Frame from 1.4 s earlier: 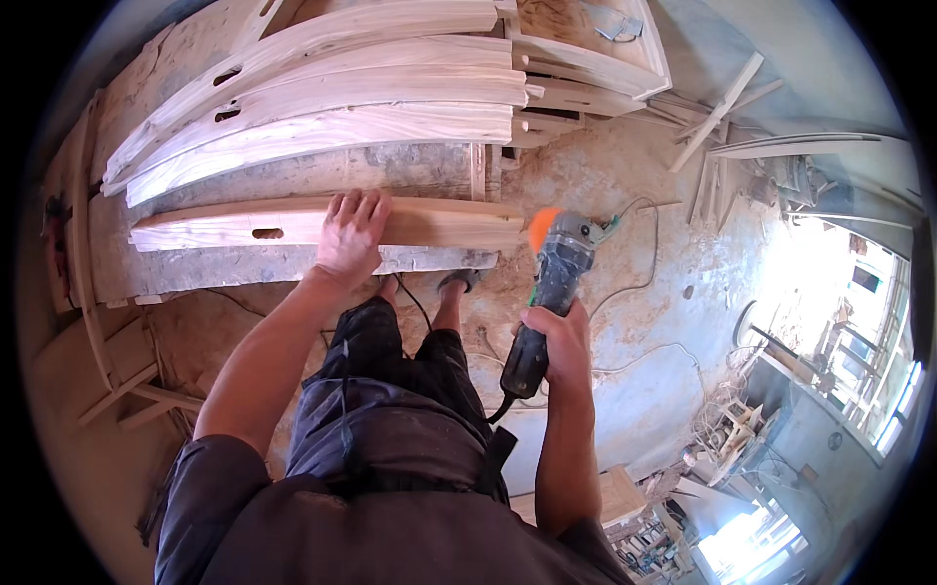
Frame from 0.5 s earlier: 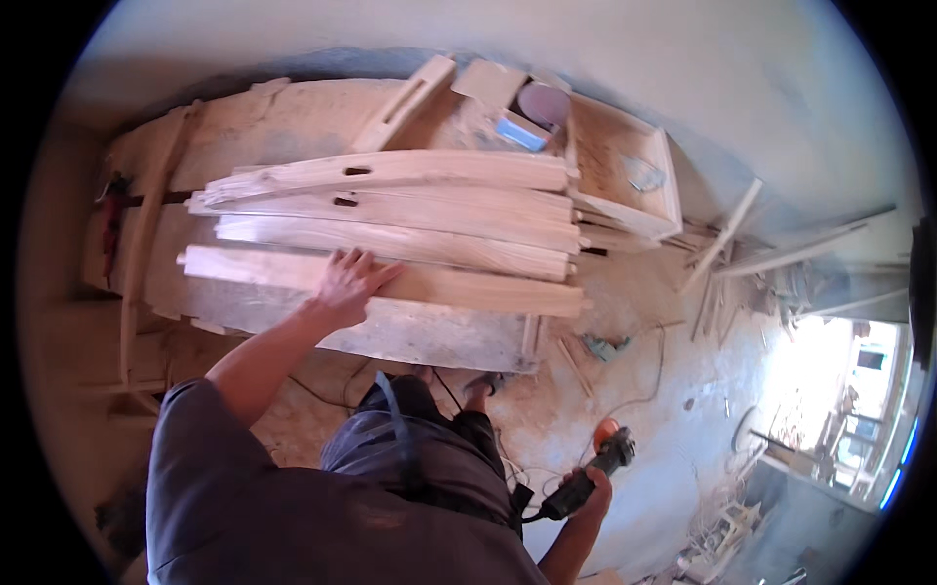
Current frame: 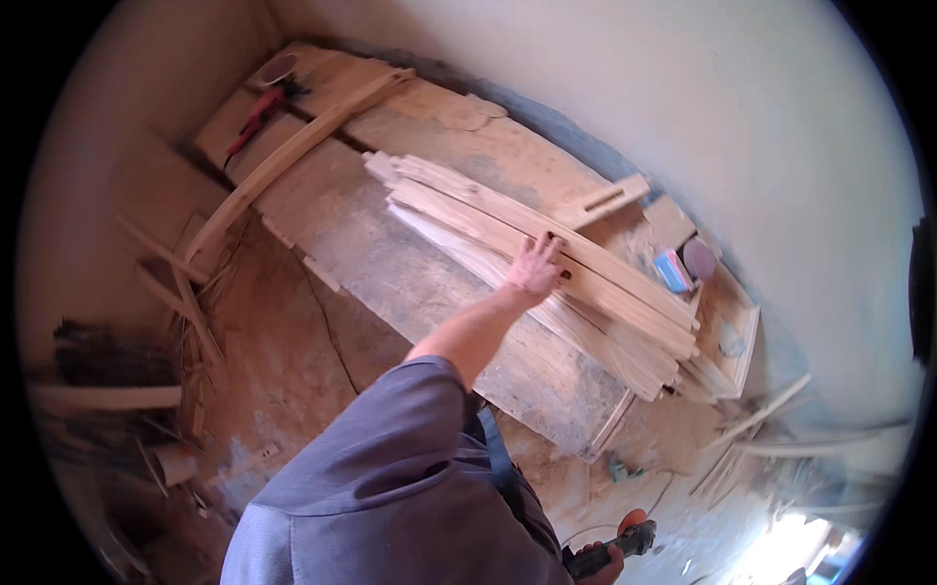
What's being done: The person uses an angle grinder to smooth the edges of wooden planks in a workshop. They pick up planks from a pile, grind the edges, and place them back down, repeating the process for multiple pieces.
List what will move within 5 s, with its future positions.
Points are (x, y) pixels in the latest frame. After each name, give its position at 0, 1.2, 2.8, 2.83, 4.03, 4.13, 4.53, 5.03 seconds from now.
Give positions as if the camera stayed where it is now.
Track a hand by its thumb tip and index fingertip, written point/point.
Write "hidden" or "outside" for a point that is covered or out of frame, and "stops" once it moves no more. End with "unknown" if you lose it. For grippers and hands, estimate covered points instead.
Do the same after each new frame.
angle grinder with orange disc: (615, 548) (494, 518) (477, 554) (477, 555) (601, 527) (614, 513) (625, 484) (625, 485)
curved slotted wooden plank: (539, 263) (563, 266) stops
curved slotted wooden plank with dark knots: (283, 158) (288, 163) (397, 283) (406, 294) (521, 370) (529, 374) (533, 384) (531, 384)
left hand: (555, 284)/(562, 264) (296, 195)/(290, 174) (308, 337)/(340, 301) (315, 340)/(348, 303) (528, 389)/(554, 373) (533, 393)/(557, 376) (535, 399)/(556, 382) (529, 400)/(555, 383)
right hand: (610, 548)/(600, 546) (516, 490)/(509, 481) (488, 560)/(488, 545) (487, 562)/(487, 547) (590, 529)/(590, 525) (601, 517)/(604, 513) (611, 493)/(618, 485) (610, 494)/(617, 486)

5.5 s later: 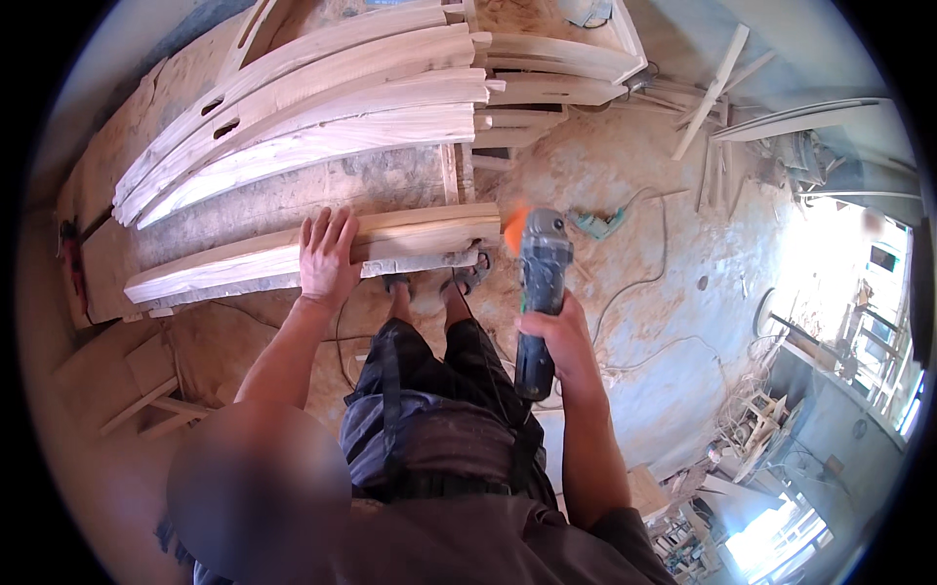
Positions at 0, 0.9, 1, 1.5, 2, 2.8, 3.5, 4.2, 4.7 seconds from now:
angle grinder with orange disc: (540, 292) (538, 266) (532, 264) (540, 277) (541, 266) (528, 277) (527, 278) (534, 261) (544, 256)
curved slotted wooden plank with dark knots: (307, 249) (310, 227) (308, 230) (308, 226) (310, 225) (303, 223) (301, 222) (301, 211) (301, 212)
left hand: (351, 255)/(354, 216) (342, 236)/(358, 208) (340, 240)/(355, 211) (339, 242)/(359, 200) (356, 239)/(386, 185) (365, 231)/(378, 192) (365, 228)/(382, 194) (353, 226)/(372, 177) (354, 228)/(373, 175)
right hand: (521, 315)/(532, 293) (512, 294)/(526, 269) (510, 292)/(523, 265) (521, 307)/(532, 279) (517, 297)/(528, 270) (504, 302)/(520, 279) (502, 300)/(515, 283) (510, 293)/(524, 265) (523, 289)/(533, 260)

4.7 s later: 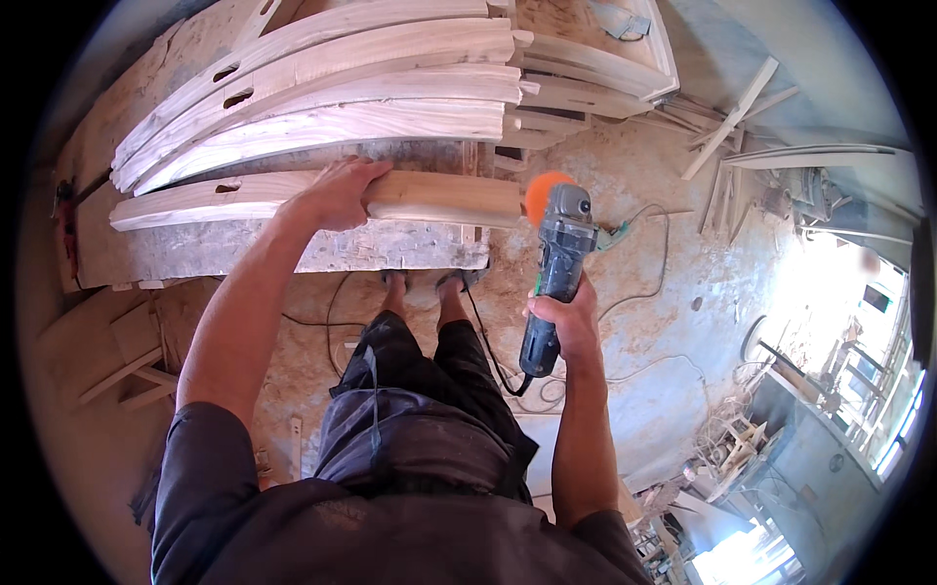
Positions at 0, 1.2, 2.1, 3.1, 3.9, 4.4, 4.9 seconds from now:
angle grinder with orange disc: (556, 269) (574, 334) (574, 331) (581, 270) (593, 264) (549, 285) (547, 292)
curved slotted wooden plank with dark knots: (307, 196) (311, 221) (358, 195) (350, 190) (347, 191) (320, 205) (312, 206)
left hand: (362, 218)/(387, 165) (190, 193)/(197, 193) (268, 230)/(288, 180) (375, 210)/(401, 175) (373, 204)/(398, 170) (346, 208)/(363, 177) (349, 209)/(368, 179)
right hand: (532, 301)/(544, 272) (557, 347)/(562, 329) (556, 345)/(564, 326) (556, 294)/(569, 268) (570, 288)/(581, 263) (526, 311)/(540, 290) (521, 311)/(534, 289)

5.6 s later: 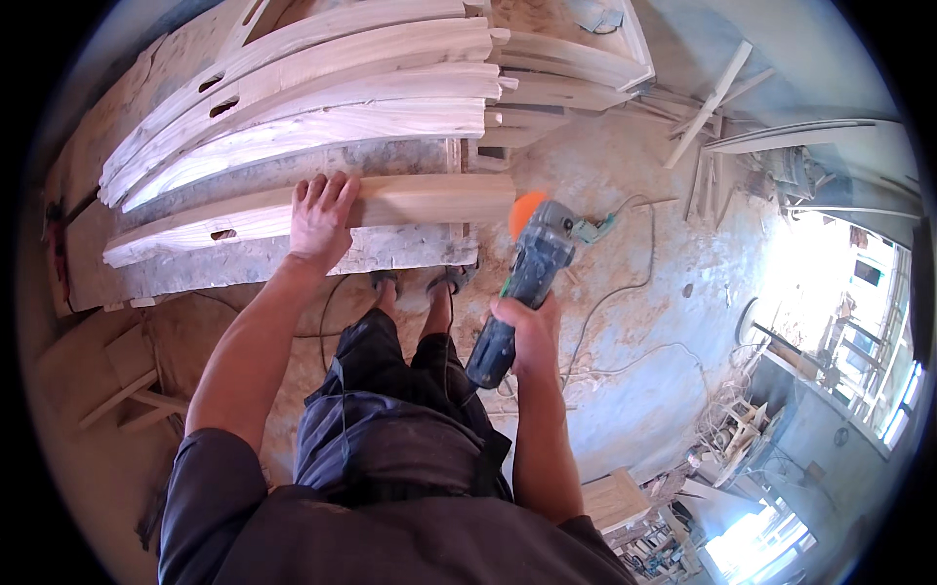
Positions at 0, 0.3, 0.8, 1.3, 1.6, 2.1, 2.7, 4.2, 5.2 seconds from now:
angle grinder with orange disc: (526, 285) (545, 274) (541, 301) (540, 293) (547, 297) (552, 320) (533, 287) (545, 310) (527, 304)
left hand: (337, 214)/(356, 181) (337, 215)/(356, 182) (333, 226)/(353, 191) (328, 244)/(353, 200) (327, 248)/(354, 199) (350, 226)/(369, 168) (356, 236)/(372, 188) (341, 237)/(371, 187) (332, 235)/(376, 186)
right hand: (500, 300)/(515, 282) (519, 287)/(532, 273) (515, 319)/(527, 302) (516, 325)/(530, 297) (523, 325)/(535, 300) (534, 345)/(543, 320) (513, 315)/(526, 291) (521, 332)/(533, 314) (501, 323)/(516, 299)

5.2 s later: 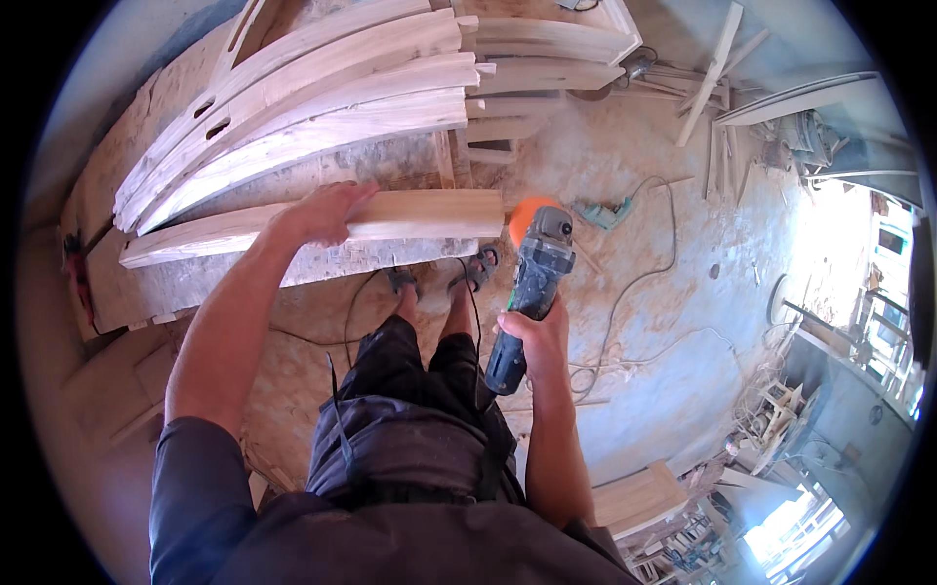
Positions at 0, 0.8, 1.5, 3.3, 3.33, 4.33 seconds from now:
angle grinder with orange disc: (530, 290) (554, 257) (595, 384) (330, 313) (335, 310) (352, 223)
curved slotted wooden plank with dark knots: (307, 221) (308, 223) (262, 243) (241, 160) stops
left hand: (333, 239)/(372, 188) (339, 236)/(371, 189) (265, 250)/(274, 208) (324, 291)/(362, 304) (328, 292)/(360, 306) (216, 92)/(214, 76)
right hand: (503, 312)/(519, 286) (528, 279)/(542, 263) (602, 375)/(590, 372) (337, 346)/(337, 297) (341, 344)/(341, 295) (344, 266)/(379, 234)

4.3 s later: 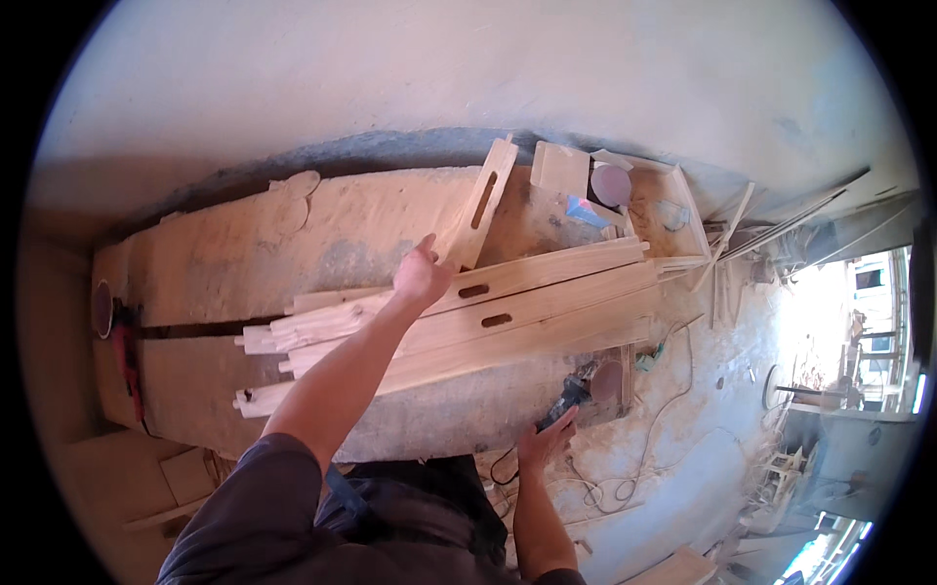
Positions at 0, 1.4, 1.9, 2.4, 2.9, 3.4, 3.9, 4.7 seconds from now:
curved slotted wooden plank: (490, 322) (490, 322) (490, 322) (490, 322) (499, 332) (494, 331) (494, 343) (465, 304)
curved slotted wooden plank with dark knots: (476, 355) (476, 355) (476, 355) (487, 360) (498, 367) (491, 364) (496, 379) (471, 378)
bunch of curved wooden planks: (471, 300) (471, 300) (471, 300) (471, 308) (482, 326) (475, 328) (476, 342) (448, 296)
short wooden board with long slot: (473, 212) (595, 418) (716, 304) hidden hidden hidden hidden hidden
left hand: (454, 266)/(428, 237) (511, 454)/(523, 405) (434, 389)/(427, 359) (478, 284)/(461, 291) (470, 330)/(453, 296) (478, 300)/(450, 304) (462, 368)/(451, 308) (422, 292)/(394, 283)
right hand: (535, 427)/(577, 407) (547, 432)/(548, 417) (631, 373)/(633, 374) (474, 371)/(472, 369) (478, 374)/(471, 370) (477, 375)/(475, 368) (468, 400)/(460, 397) (409, 363)/(403, 371)

